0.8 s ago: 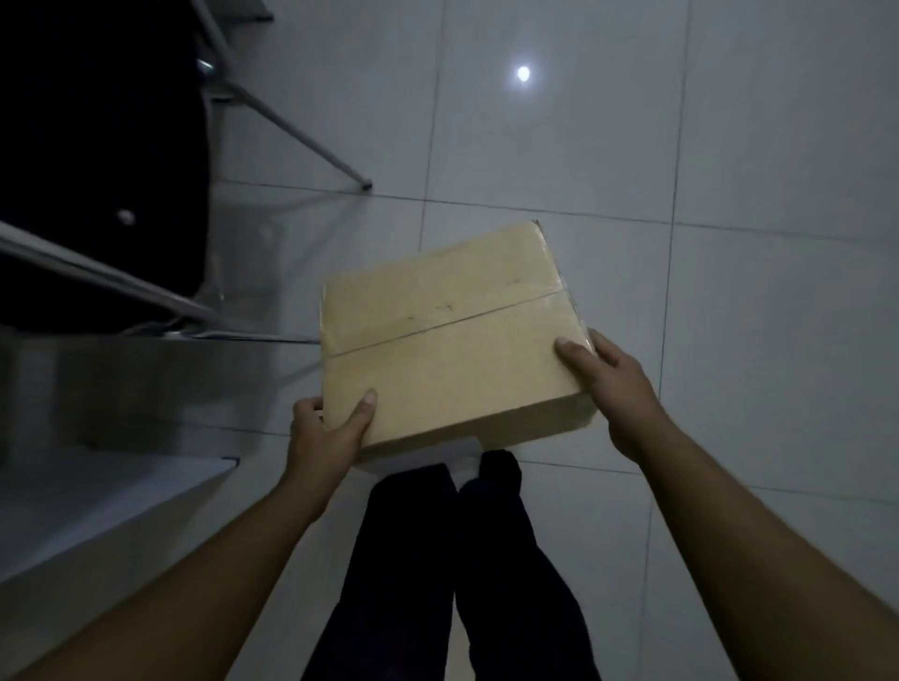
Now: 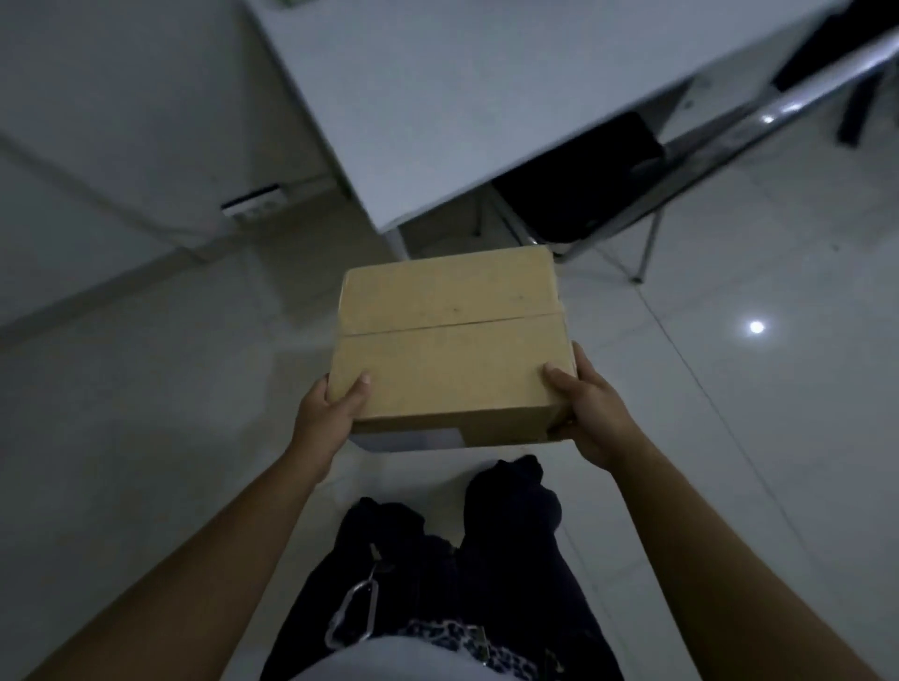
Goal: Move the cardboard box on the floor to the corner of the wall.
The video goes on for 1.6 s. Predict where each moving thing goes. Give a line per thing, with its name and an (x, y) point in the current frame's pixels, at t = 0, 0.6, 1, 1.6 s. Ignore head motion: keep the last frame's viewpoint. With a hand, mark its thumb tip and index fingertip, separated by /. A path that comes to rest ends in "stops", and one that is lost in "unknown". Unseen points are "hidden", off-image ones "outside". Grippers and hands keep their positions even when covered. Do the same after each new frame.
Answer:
plain brown cardboard box: (454, 347) outside outside outside
left hand: (370, 371)/(359, 370) outside outside outside
right hand: (546, 365)/(549, 335) (75, 377)/(72, 345) outside outside

